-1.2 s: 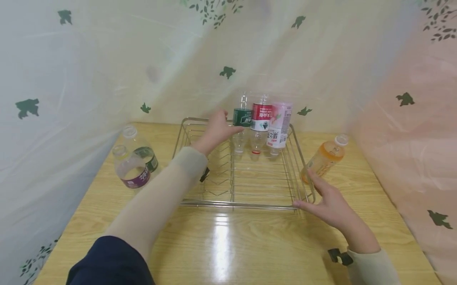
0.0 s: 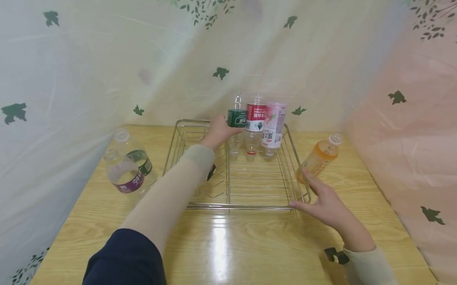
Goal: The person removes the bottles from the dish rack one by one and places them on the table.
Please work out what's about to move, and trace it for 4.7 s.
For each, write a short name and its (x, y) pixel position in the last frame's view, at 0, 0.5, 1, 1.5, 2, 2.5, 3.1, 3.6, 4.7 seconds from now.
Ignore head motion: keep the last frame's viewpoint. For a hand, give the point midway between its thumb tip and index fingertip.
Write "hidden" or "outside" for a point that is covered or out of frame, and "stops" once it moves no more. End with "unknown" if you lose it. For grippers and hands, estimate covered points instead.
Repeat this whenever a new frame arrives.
clear plastic bottle with green label: (237, 120) (237, 119) (237, 119) (240, 114) (244, 115) (250, 121) (245, 136) (243, 152) (239, 168)
left hand: (237, 125) (239, 128) (239, 127) (242, 123) (242, 124) (247, 131) (241, 143) (235, 156) (229, 168)

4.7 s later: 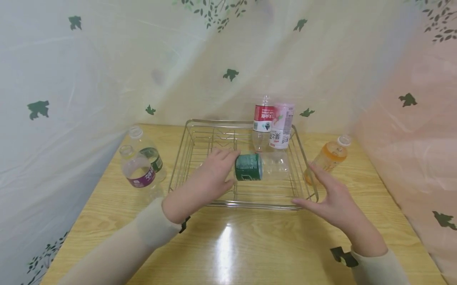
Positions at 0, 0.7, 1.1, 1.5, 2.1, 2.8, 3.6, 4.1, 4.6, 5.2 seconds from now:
clear plastic bottle with green label: (248, 167) (258, 177) (262, 183) (263, 183) (276, 177) (290, 174) (305, 171) (319, 171) (338, 170) (342, 176)
left hand: (238, 167) (246, 175) (252, 179) (254, 180) (244, 172) (213, 173) (197, 180) (192, 180) (192, 180) (187, 180)
right hand: (301, 182) (276, 181) (269, 184) (270, 185) (283, 180) (295, 179) (307, 174) (321, 173) (335, 174) (338, 179)

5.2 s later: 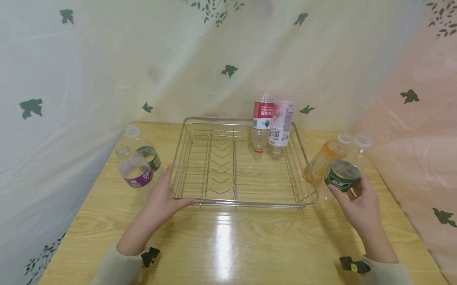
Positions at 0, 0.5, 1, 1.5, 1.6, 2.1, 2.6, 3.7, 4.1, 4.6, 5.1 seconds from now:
clear plastic bottle with green label: (343, 175) (337, 183) (333, 182) (329, 181) (322, 184) stops
right hand: (338, 177) (332, 184) (328, 185) (341, 180) (342, 178) (351, 169) (362, 163) (342, 150) (309, 147) (283, 133) (269, 123)

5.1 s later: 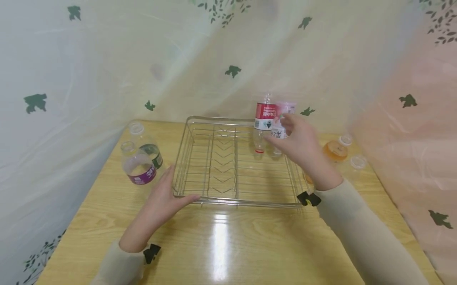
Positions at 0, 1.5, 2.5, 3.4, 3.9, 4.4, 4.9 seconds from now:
clear plastic bottle with red and white label: (265, 117) (258, 116) (257, 113) (257, 119) (257, 126) (258, 137) (258, 146)
right hand: (272, 124) (257, 125) (252, 128) (256, 134) (258, 140) (261, 150) (264, 159)

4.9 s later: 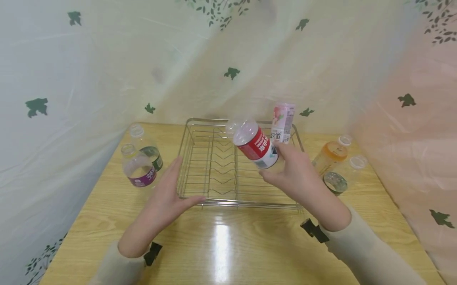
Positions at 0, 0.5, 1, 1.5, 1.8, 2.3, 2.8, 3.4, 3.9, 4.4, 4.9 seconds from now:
clear plastic bottle with red and white label: (257, 147) (257, 159) (256, 165) (255, 168) (254, 169) (253, 173) (246, 179) (237, 190) (235, 193) (230, 192) (219, 188)
left hand: (194, 176) (203, 171) (206, 167) (209, 168) unknown
right hand: (263, 160) (266, 167) (268, 173) (267, 176) (268, 178) (267, 180) (265, 184) (255, 192) (250, 196) (251, 191) (269, 179)

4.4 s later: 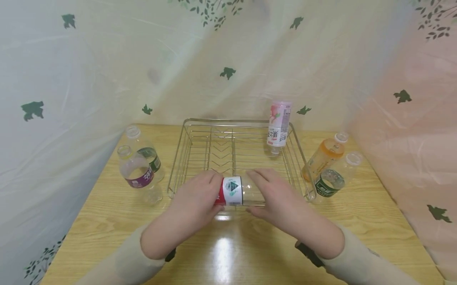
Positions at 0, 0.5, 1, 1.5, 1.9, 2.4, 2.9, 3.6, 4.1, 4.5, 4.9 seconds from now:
clear plastic bottle with red and white label: (226, 192) (216, 187) (200, 188) (178, 191) (169, 193) (159, 198) (157, 201) (155, 204) stops
left hand: (222, 196) (211, 192) (199, 192) (182, 193) (172, 194) (164, 202) (164, 206) (162, 207) (160, 208) (158, 206) (152, 199)
right hand: (247, 190) (264, 177) (286, 177) (295, 181) (300, 184) stops

